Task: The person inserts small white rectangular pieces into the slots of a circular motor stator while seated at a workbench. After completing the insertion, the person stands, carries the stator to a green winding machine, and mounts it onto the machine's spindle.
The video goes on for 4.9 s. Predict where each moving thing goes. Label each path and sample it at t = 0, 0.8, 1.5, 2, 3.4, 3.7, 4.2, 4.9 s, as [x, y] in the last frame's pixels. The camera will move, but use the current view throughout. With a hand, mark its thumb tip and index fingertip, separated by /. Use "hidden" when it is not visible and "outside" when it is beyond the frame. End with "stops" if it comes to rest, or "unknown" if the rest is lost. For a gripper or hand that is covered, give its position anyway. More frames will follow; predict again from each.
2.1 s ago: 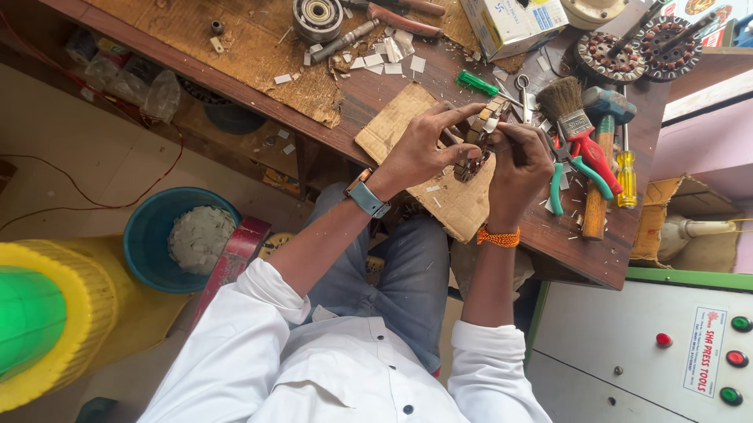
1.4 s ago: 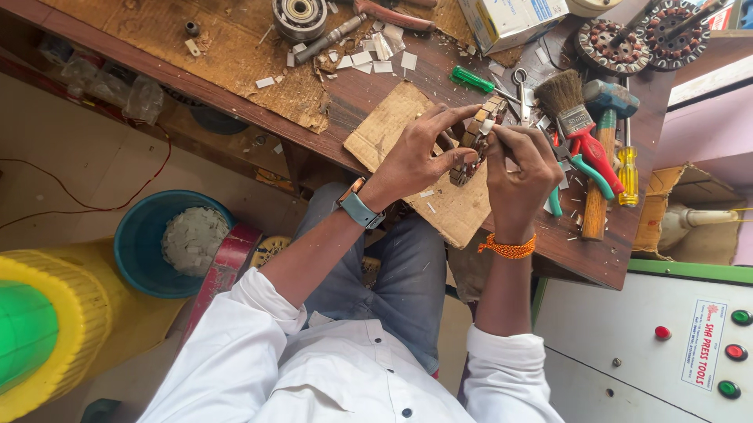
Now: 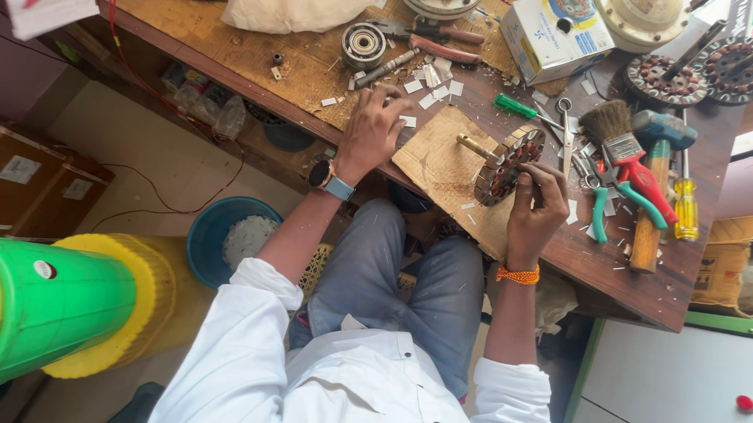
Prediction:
circular motor stator with shaft: [508, 166] [508, 171] [488, 178] [488, 178] [502, 170] [504, 159] stops
small white rectangular piece: [408, 121] [416, 121] [438, 238] [443, 238] [569, 161] [539, 157] [508, 140] [515, 140]
left hand: [401, 126]/[408, 109] [412, 123]/[408, 116] [432, 248]/[435, 235] [450, 252]/[432, 240] [490, 185]/[500, 127] [495, 183]/[487, 142] [491, 185]/[485, 126] [498, 186]/[500, 123]
right hand: [524, 173]/[523, 165] [543, 178]/[538, 172] [441, 240]/[444, 233] [452, 247]/[454, 235] [566, 165]/[567, 169] [541, 168]/[542, 169] [511, 138]/[513, 134] [511, 139]/[516, 136]

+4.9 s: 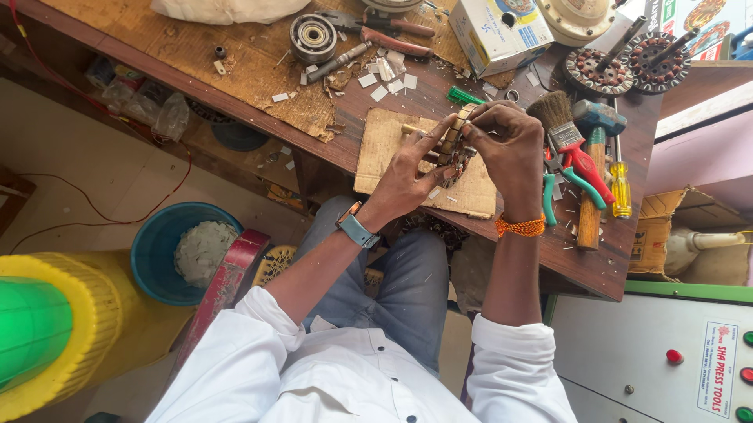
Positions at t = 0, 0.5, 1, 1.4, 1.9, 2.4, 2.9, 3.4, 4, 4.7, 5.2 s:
small white rectangular piece: [367, 80] [367, 80] [367, 80] [367, 80] [367, 80] [382, 118] [397, 158] [412, 198] [437, 198] [467, 198] [472, 159]
left hand: [454, 176]/[453, 114] [457, 181]/[454, 115] [455, 181]/[455, 115] [455, 182]/[456, 109] [458, 182]/[453, 121] [394, 112]/[388, 87] [371, 94]/[363, 84] [410, 201]/[410, 195] [426, 254]/[416, 234] [448, 188]/[432, 167] [452, 162]/[442, 151]
right hand: [464, 129]/[469, 126] [473, 134]/[480, 128] [470, 134]/[474, 126] [472, 135]/[472, 124] [473, 148]/[476, 131] [477, 161]/[472, 141] [472, 163]/[466, 146] [419, 207]/[424, 193] [420, 234]/[420, 233] [471, 204]/[473, 208] [472, 167]/[475, 170]

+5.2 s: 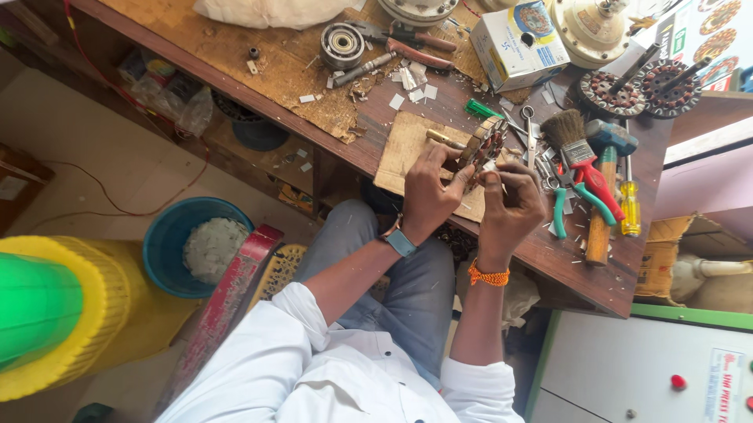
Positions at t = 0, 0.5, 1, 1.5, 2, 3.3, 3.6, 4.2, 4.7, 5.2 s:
small white rectangular piece: [489, 166] [484, 154] [479, 143] hidden hidden hidden hidden hidden hidden hidden
small white rectangular piece: [397, 101] [397, 101] [397, 101] [397, 101] [397, 101] [397, 101] [386, 124] [367, 166] [404, 217] [443, 200]
left hand: [469, 167]/[461, 156] [472, 157]/[460, 145] [473, 158]/[460, 145] [473, 160]/[459, 145] [473, 154]/[462, 143] [484, 164]/[484, 125] [432, 113]/[428, 90] [364, 180]/[369, 163] [395, 225]/[407, 191] [409, 253]/[399, 238]
right hand: [489, 173]/[492, 176] [484, 142]/[487, 140] [489, 150]/[495, 137] [485, 148]/[488, 142] [486, 148]/[485, 141] [496, 174]/[504, 133] [502, 178]/[499, 136] [501, 169]/[497, 145] [402, 228]/[402, 214] [407, 243]/[409, 243]

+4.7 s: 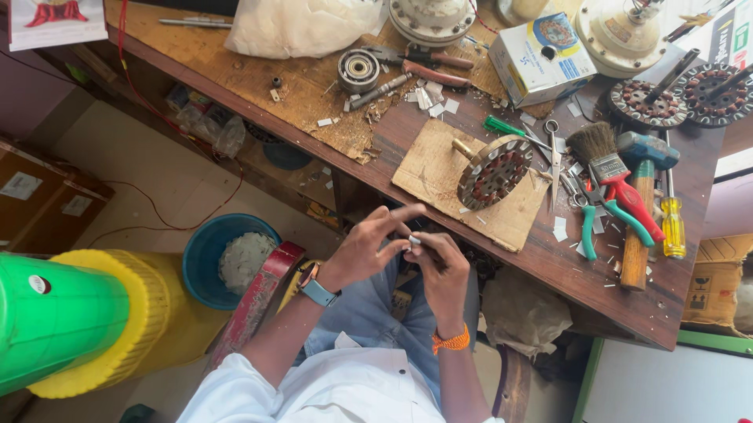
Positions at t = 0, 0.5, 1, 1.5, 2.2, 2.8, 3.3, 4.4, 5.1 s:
small white rectangular piece: [414, 240] [456, 221] [497, 204] [536, 187] [486, 165] hidden hidden hidden hidden
left hand: [407, 247]/[418, 213] [421, 276]/[411, 261] [455, 249]/[444, 250] [477, 188]/[470, 162] [472, 186]/[482, 144] [484, 176]/[481, 146] [497, 162]/[485, 147] [476, 194]/[469, 173] [443, 121]/[433, 111]
right hand: [415, 248]/[415, 235] [421, 265]/[424, 265] [455, 256]/[456, 253] [531, 190]/[532, 192] [493, 162]/[495, 157] [486, 174]/[493, 161] [521, 180]/[517, 174] [508, 178]/[508, 175] [512, 176]/[512, 172]

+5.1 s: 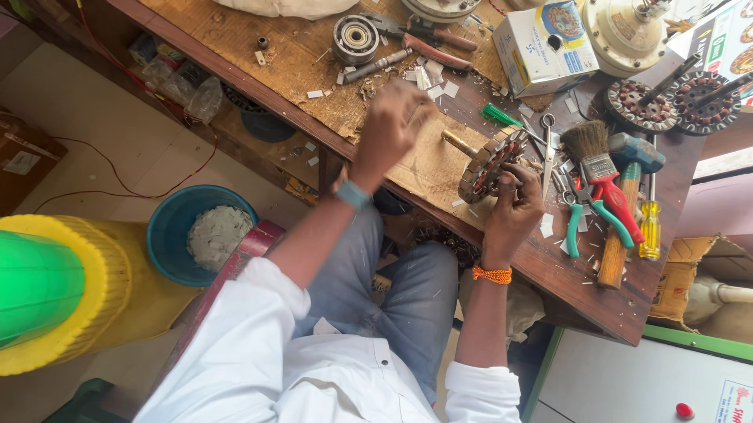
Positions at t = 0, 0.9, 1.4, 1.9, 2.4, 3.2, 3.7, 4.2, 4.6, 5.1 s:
small white rectangular piece: hidden hidden [383, 118] [360, 179] [394, 227] [442, 221] [475, 217] hidden hidden hidden
clear plastic piece: hidden [374, 155] [374, 155] [353, 168] [367, 211] [374, 251] hidden hidden hidden hidden
left hand: [440, 106]/[430, 95] [391, 78]/[388, 60] [380, 146]/[382, 118] [352, 173]/[359, 158] [386, 230]/[380, 198] [405, 248]/[388, 249] [442, 193]/[434, 164] [471, 174]/[484, 141] [470, 176]/[482, 141] [497, 156]/[482, 139]
right hand: [506, 171]/[504, 166] [502, 169]/[503, 166] [500, 170]/[500, 167] [507, 172]/[506, 166] [400, 231]/[401, 222] [395, 255]/[401, 247] [478, 223]/[479, 224] [493, 157]/[496, 157] [491, 167]/[490, 158] [484, 198]/[496, 180]

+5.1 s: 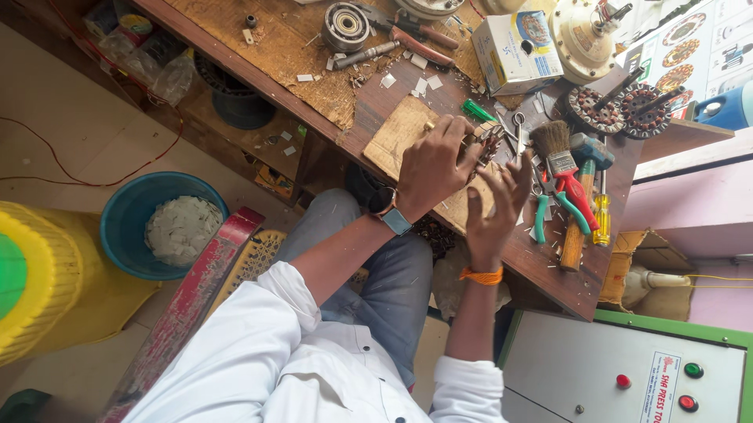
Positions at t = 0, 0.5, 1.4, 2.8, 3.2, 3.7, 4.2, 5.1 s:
circular motor stator with shaft: [484, 147] [475, 156] [480, 146] [482, 144] [479, 150] [477, 154] [470, 155] [476, 152]
small white rectangular piece: [421, 86] [421, 86] [421, 86] [373, 136] [366, 141] [364, 152] [360, 162] [365, 163]
left hand: [480, 146]/[468, 130] [465, 166]/[459, 139] [473, 176]/[468, 139] [368, 176]/[368, 136] [355, 169]/[367, 132] [354, 171]/[364, 142] [355, 180]/[366, 136] [354, 171]/[355, 163]
right hand: [467, 185]/[478, 169] [493, 186]/[492, 176] [489, 175]/[495, 163] [484, 169]/[494, 130] [481, 171]/[499, 134] [479, 172]/[494, 140] [474, 178]/[489, 146] [480, 165]/[492, 139]

